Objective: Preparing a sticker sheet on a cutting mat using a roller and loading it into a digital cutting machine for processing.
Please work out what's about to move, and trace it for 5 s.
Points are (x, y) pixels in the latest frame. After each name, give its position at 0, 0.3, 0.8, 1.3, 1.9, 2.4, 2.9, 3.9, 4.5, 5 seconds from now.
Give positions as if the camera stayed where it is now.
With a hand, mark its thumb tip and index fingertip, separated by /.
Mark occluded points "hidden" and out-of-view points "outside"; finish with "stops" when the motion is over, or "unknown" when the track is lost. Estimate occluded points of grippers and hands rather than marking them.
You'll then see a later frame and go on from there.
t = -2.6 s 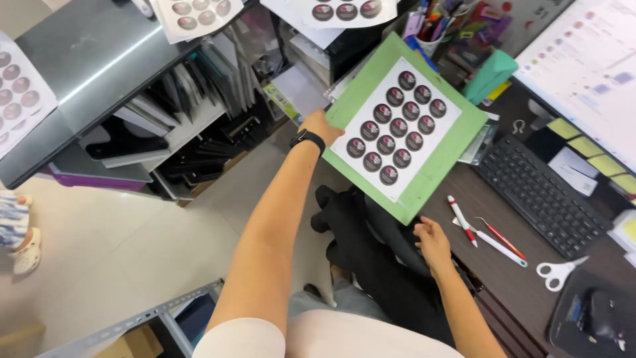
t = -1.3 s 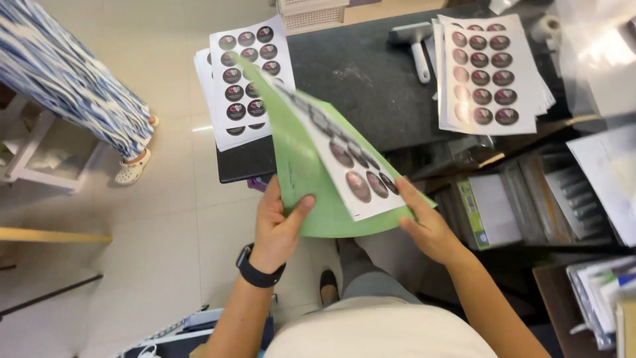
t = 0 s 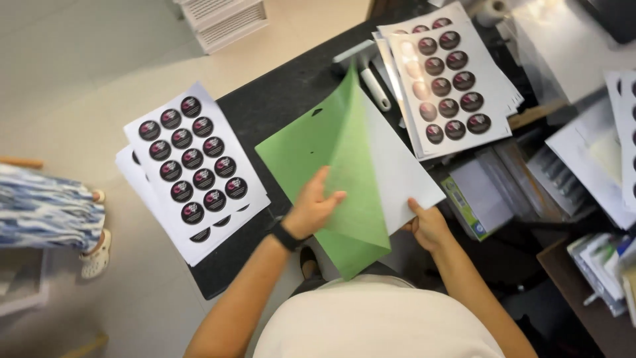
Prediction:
green cutting mat: (333, 179) (290, 174) (282, 170) (275, 167) (306, 153) (296, 153) stops
sheet of round black stickers: (396, 167) (377, 166) (409, 105) hidden hidden hidden hidden hidden hidden hidden
sheet of round black stickers: (444, 87) (444, 87) (444, 87) (444, 87) (444, 87) (445, 78) (303, 146) (297, 154) stops
left hand: (333, 192)/(334, 174) (246, 223)/(243, 193) unknown
right hand: (410, 197)/(405, 195) (413, 191)/(409, 183) (506, 120)/(497, 117) outside (484, 127)/(507, 120) (501, 123)/(508, 116) (372, 175)/(375, 167) stops

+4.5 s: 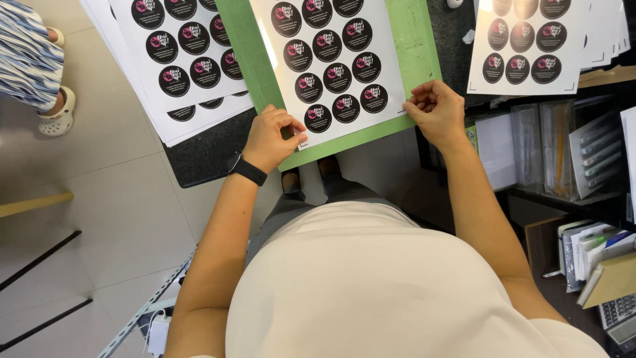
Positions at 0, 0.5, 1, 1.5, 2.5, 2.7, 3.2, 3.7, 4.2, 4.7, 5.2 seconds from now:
sheet of round black stickers: (327, 46) (329, 45) (327, 47) (348, 44) stops
grey roller with white handle: (454, 3) (454, 3) (454, 3) outside (406, 59) (424, 123) outside (367, 134) outside (337, 141) (425, 109)
left hand: (307, 139)/(302, 133) (308, 139)/(303, 133) (307, 141)/(307, 116) (314, 140)/(315, 118) (329, 137)/(321, 109) (332, 136)/(324, 107) (333, 133)/(322, 102) (302, 134)/(295, 117) (303, 148)/(291, 122) (290, 139)/(292, 123) (302, 146)/(294, 127)
right hand: (406, 105)/(414, 95) (406, 105)/(414, 96) (410, 109)/(406, 100) outside (422, 84)/(410, 54) (436, 146)/(428, 119) outside (383, 156)/(372, 128) (296, 2)/outside (356, 176)/(339, 141) (438, 125)/(431, 108)

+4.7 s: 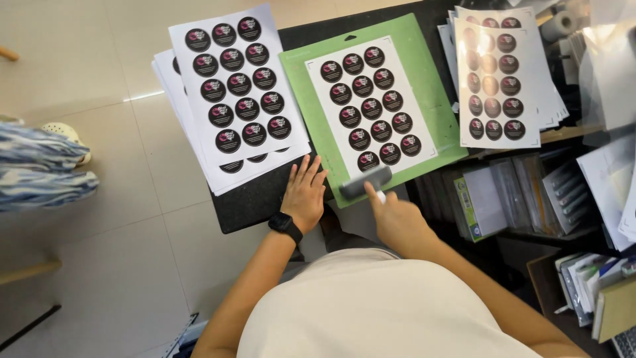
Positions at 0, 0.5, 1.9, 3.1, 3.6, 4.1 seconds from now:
grey roller with white handle: (369, 185) (435, 158) (389, 54) (424, 75) stops
left hand: (325, 186)/(325, 173) (333, 192)/(327, 176) (418, 159)/(407, 167) (326, 183)/(311, 161) (328, 192)/(311, 177) (377, 134)/(378, 132)
right hand: (387, 213)/(369, 185) (448, 170)/(438, 158) (411, 66)/(399, 56) (588, 67)/(620, 41) (624, 78)/outside (613, 76)/(635, 18)

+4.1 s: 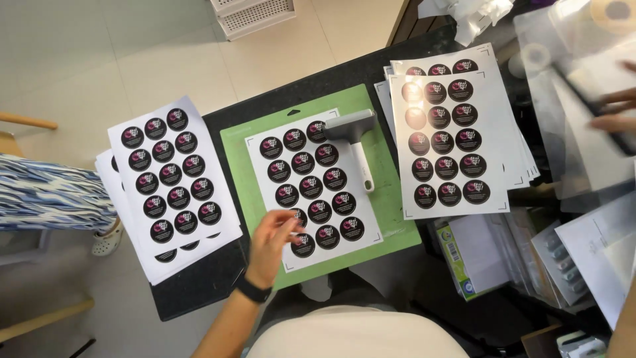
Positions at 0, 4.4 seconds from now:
green cutting mat: (318, 186) outside
sheet of round black stickers: (311, 187) outside
left hand: (292, 222)/(297, 217) outside
right hand: (570, 140)/(591, 68) outside

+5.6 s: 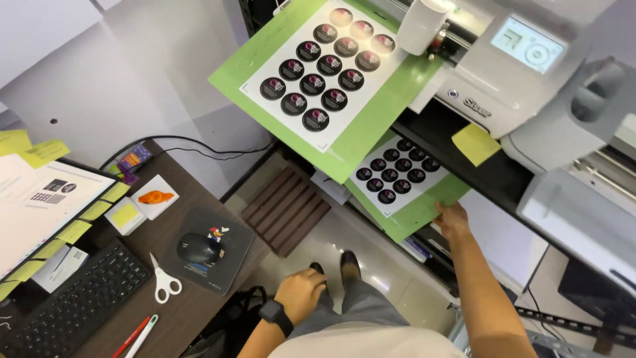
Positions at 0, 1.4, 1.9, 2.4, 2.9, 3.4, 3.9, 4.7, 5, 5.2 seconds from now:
green cutting mat: (399, 175) (391, 165) stops
sheet of round black stickers: (397, 171) (386, 157) stops
left hand: (322, 285)/(326, 280) (338, 201)/(351, 210) (353, 210)/(363, 215) (322, 148)/(318, 138) (327, 141)/(319, 125) (336, 125)/(326, 109) (337, 147)/(333, 132) (366, 221)/(376, 227) stops
right hand: (437, 201)/(442, 196) (500, 67)/(540, 27) (503, 69)/(545, 23) (502, 72)/(543, 27) (504, 69)/(538, 26) (509, 68)/(541, 24) (503, 66)/(533, 23) (506, 81)/(528, 30) (509, 75)/(536, 55) (509, 75)/(542, 39)

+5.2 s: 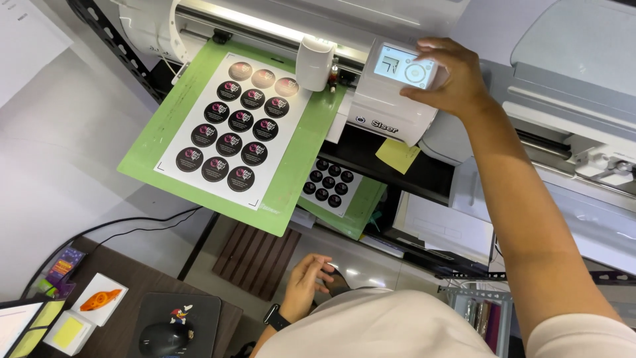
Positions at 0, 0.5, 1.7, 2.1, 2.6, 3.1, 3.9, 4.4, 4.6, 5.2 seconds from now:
right hand: (402, 94)/(416, 59) (397, 95)/(409, 41) (391, 91)/(406, 54) (400, 93)/(408, 71) (400, 93)/(407, 70) (401, 93)/(391, 67) (403, 92)/(387, 63) (400, 94)/(404, 54) (400, 93)/(411, 65) (401, 93)/(408, 68)

